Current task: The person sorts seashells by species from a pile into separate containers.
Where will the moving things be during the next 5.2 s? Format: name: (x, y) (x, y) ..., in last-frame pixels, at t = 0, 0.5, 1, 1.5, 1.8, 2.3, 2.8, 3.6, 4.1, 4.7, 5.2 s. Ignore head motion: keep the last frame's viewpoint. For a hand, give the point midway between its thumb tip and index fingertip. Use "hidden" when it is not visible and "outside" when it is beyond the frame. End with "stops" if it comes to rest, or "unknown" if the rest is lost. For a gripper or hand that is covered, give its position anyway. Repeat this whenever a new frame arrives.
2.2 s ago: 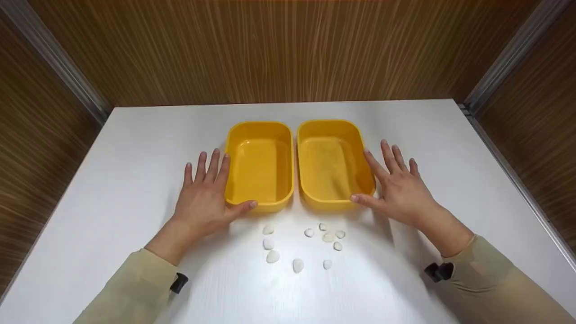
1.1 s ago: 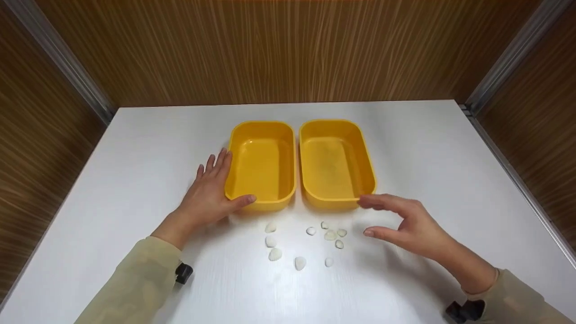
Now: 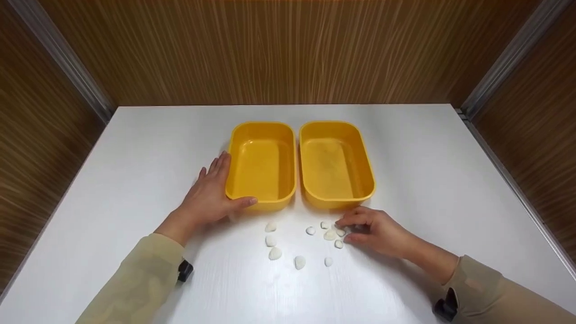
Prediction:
small white seashell: (341, 233) (340, 233) (339, 232) (339, 234) (339, 235) (341, 233) (342, 234) (342, 236) (338, 231) (280, 168) (263, 163)

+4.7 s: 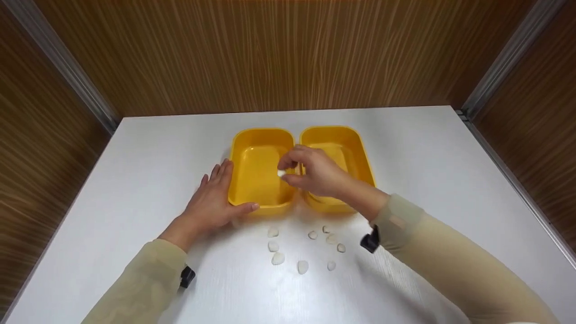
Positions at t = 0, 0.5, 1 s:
small white seashell: (281, 173) (265, 169) (263, 171)
right hand: (287, 173) (269, 167) (277, 160)

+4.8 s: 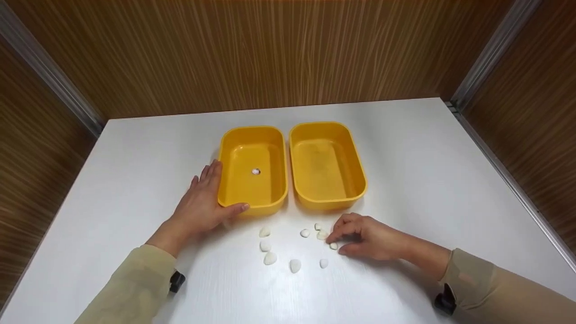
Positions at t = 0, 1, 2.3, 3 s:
small white seashell: (334, 246) (337, 246) (325, 218) (264, 162)
right hand: (338, 246) (342, 246) (330, 219) (270, 161)

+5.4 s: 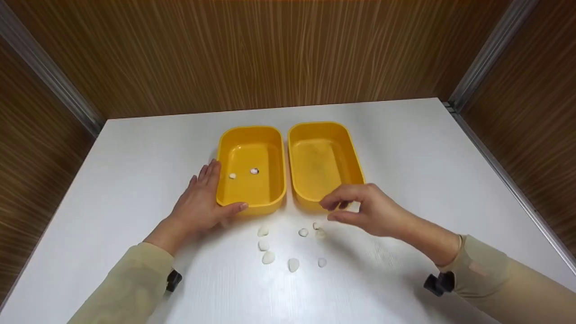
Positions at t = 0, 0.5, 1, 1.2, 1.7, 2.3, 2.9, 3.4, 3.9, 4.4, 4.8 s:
right hand: (329, 212) (330, 247) (328, 260) (328, 260) (327, 261) (327, 262) (327, 263) (329, 265) (329, 263) (329, 259) (331, 258)

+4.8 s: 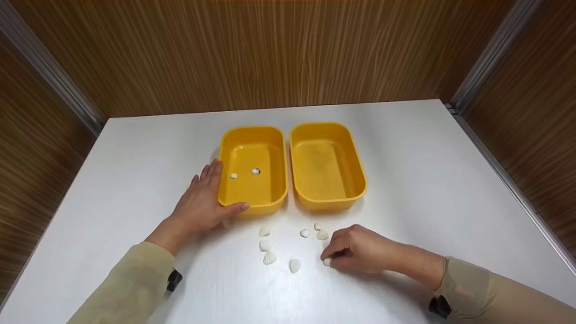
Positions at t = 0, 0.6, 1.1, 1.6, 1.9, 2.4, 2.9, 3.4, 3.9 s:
small white seashell: (327, 261) (316, 232) (273, 179) (257, 164) (254, 164) (252, 165) (269, 181) stops
right hand: (332, 258) (321, 231) (280, 179) (262, 162) (259, 162) (256, 163) (259, 159) (285, 161) (313, 190)

